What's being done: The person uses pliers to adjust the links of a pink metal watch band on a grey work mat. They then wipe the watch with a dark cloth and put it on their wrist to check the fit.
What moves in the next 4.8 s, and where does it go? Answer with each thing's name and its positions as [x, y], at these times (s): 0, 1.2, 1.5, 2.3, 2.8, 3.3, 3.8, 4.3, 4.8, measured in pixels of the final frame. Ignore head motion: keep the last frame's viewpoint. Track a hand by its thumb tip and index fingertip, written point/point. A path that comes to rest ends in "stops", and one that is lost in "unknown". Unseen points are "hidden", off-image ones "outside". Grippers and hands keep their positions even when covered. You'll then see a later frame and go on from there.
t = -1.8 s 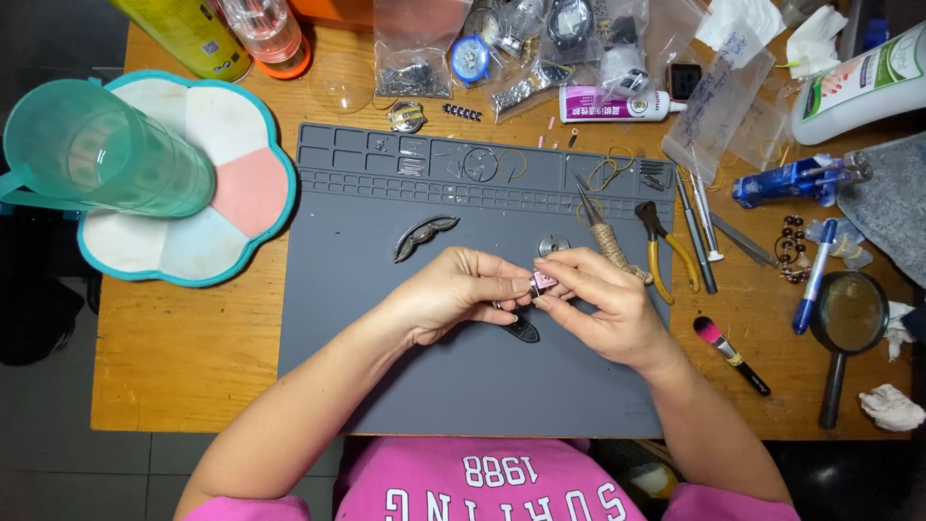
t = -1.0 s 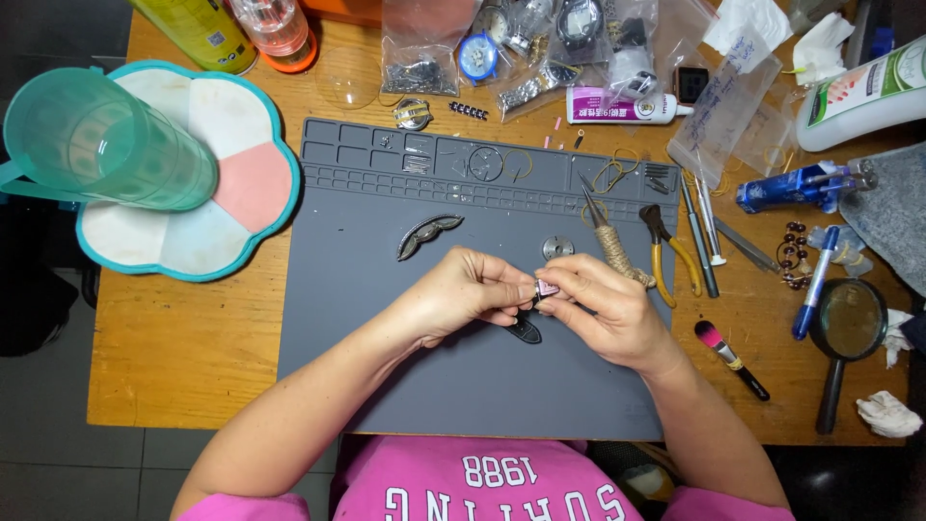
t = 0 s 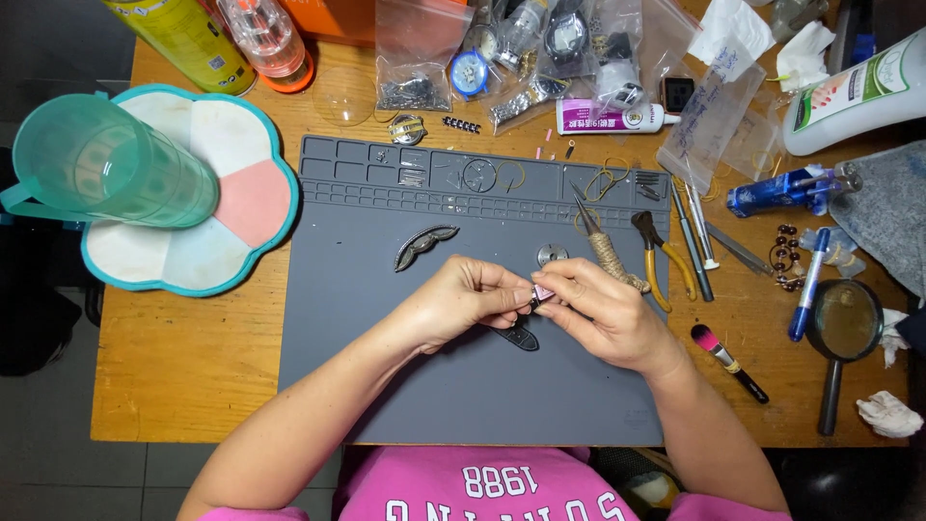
pink metal link watch: [541, 294] [534, 257] [529, 251] [507, 228] [514, 234] [521, 242] [520, 243] [531, 241] [529, 242]
yellow-handled end-cutting pliers: [657, 250] [657, 250] [651, 243] [557, 269] [542, 269] [545, 272] [544, 272] [551, 270] [554, 268]
left hand: [529, 297]/[535, 292] [522, 266]/[529, 265] [520, 260]/[525, 261] [501, 236]/[505, 236] [510, 245]/[515, 242] [514, 253]/[517, 249] [514, 253]/[520, 251] [520, 254]/[529, 245] [515, 257]/[520, 247]
right hand: [544, 304]/[533, 278] [669, 242]/[672, 246] [646, 265]/[663, 273] [568, 267]/[586, 326] [547, 267]/[559, 309] [549, 271]/[566, 312] [549, 282]/[566, 316] [557, 268]/[569, 310] [560, 266]/[579, 312]

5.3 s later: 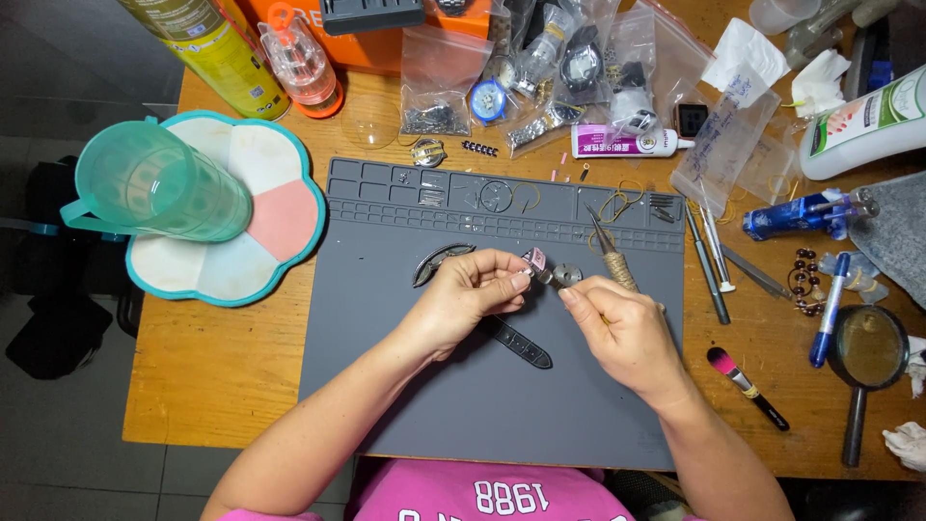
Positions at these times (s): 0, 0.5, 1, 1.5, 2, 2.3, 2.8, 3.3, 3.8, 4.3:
pink metal link watch: [535, 260] [531, 262] [526, 264] [526, 267] [524, 268] [523, 269] stops
yellow-handled end-cutting pliers: [560, 287] [553, 286] [550, 285] [549, 285] [547, 287] [545, 288] [543, 293] [543, 293] [544, 296] [553, 297]
left hand: [528, 277]/[528, 272] [526, 277]/[522, 274] [522, 274]/[516, 275] [520, 273]/[514, 273] [521, 276]/[514, 274] [516, 277]/[510, 277] [519, 280]/[524, 262] stops
right hand: [569, 282]/[591, 329] [558, 287]/[579, 328] [558, 287]/[578, 330] [554, 288]/[577, 331] [555, 291]/[572, 333] [552, 293]/[571, 332] [550, 300]/[573, 330] [552, 298]/[571, 329] [546, 305]/[569, 329] [550, 306]/[576, 328]

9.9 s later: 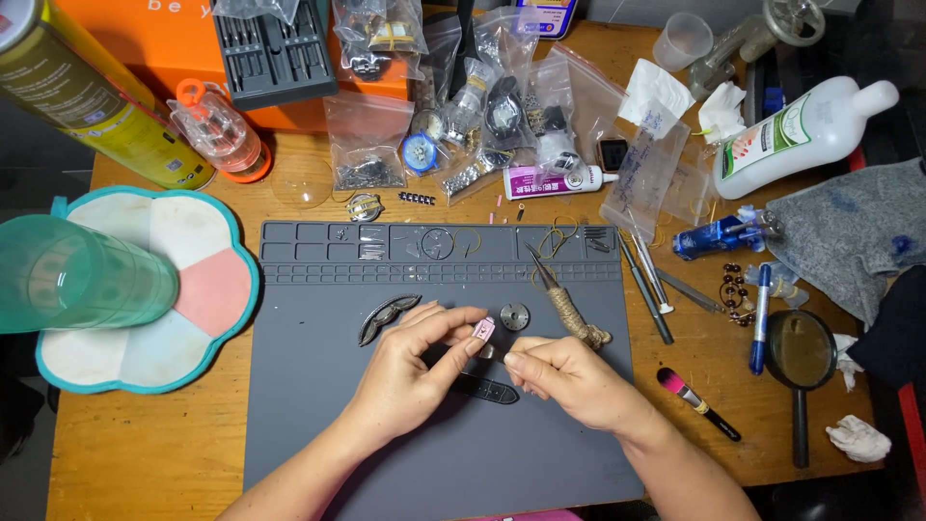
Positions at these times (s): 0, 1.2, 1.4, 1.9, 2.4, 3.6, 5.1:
left hand: [482, 340]/[487, 317] [476, 338]/[485, 313] [479, 343]/[488, 319] [477, 338]/[486, 315] [475, 329]/[479, 308] [478, 339]/[484, 328] [472, 330]/[475, 333]
right hand: [511, 359]/[534, 400] [510, 358]/[537, 386] [509, 356]/[544, 400] [510, 356]/[539, 386] [501, 356]/[535, 367] [506, 363]/[543, 371] [504, 355]/[528, 362]

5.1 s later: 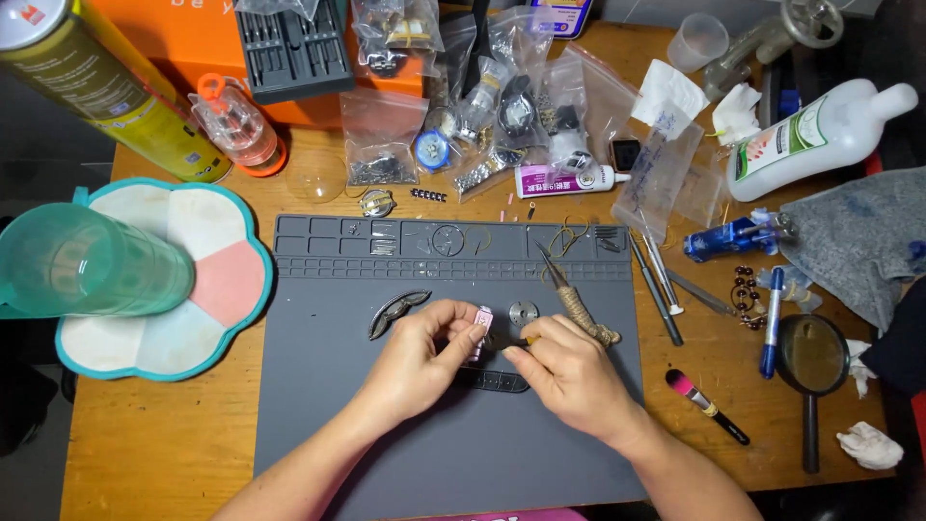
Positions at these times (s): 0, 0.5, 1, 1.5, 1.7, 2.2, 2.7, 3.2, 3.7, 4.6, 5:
yellow-handled end-cutting pliers: [512, 343] [510, 343] [511, 340] [505, 335] [505, 337] [504, 339] [513, 328] [523, 329] [581, 287] [521, 337] [519, 340]
left hand: [480, 329]/[483, 331] [477, 332]/[478, 329] [474, 322]/[482, 319] [469, 315]/[476, 311] [472, 319]/[479, 314] [467, 306]/[479, 318] [471, 314]/[477, 315] [474, 324]/[477, 308] [475, 312]/[476, 307] [479, 326]/[479, 310] [480, 326]/[480, 315]
right hand: [512, 354]/[535, 362] [507, 350]/[533, 375] [510, 342]/[542, 378] [511, 341]/[541, 370] [509, 342]/[538, 371] [507, 339]/[535, 374] [521, 327]/[540, 371] [510, 331]/[532, 350] [568, 291]/[586, 324] [523, 341]/[545, 368] [515, 345]/[553, 368]

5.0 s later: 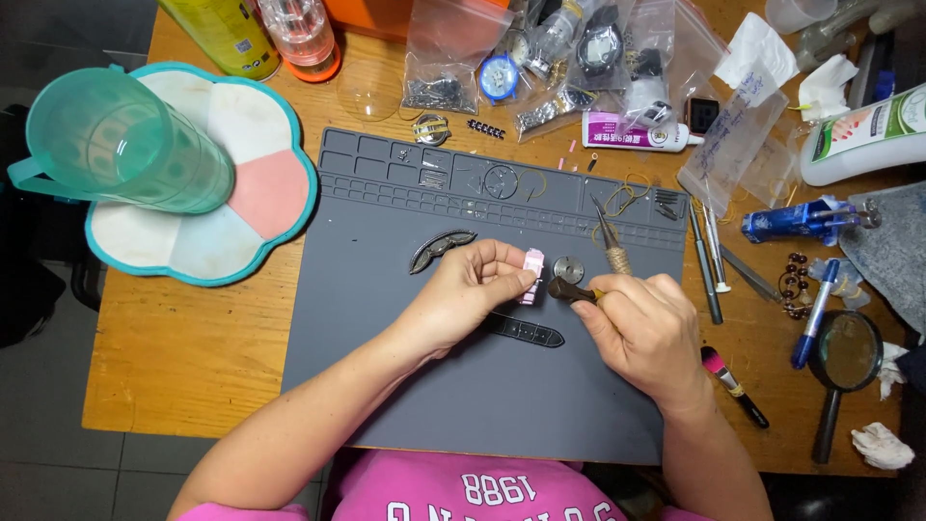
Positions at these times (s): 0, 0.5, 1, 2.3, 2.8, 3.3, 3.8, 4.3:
pink metal link watch: [531, 275] [531, 285] [525, 292] [519, 286] [520, 280] [531, 273] [544, 285] [556, 293]
yellow-handled end-cutting pliers: [579, 294] [575, 295] [565, 297] [542, 303] [541, 302] [674, 234] [674, 243] [674, 243]
twine-wrapped needle-nose pliers: [616, 256] [616, 256] [616, 256] [616, 256] [616, 256] [616, 256] [623, 260] [643, 287]
left hand: [533, 275]/[533, 264] [537, 271]/[541, 271] [538, 274]/[536, 280] [526, 281]/[518, 278] [523, 280]/[517, 278] [529, 268]/[533, 263] [542, 283]/[545, 277] [554, 295]/[556, 283]
right hand: [575, 299]/[607, 327] [575, 297]/[605, 323] [564, 303]/[595, 315] [547, 304]/[579, 332] [549, 304]/[570, 338] [662, 242]/[678, 263] [612, 275]/[626, 256] [626, 291]/[637, 268]

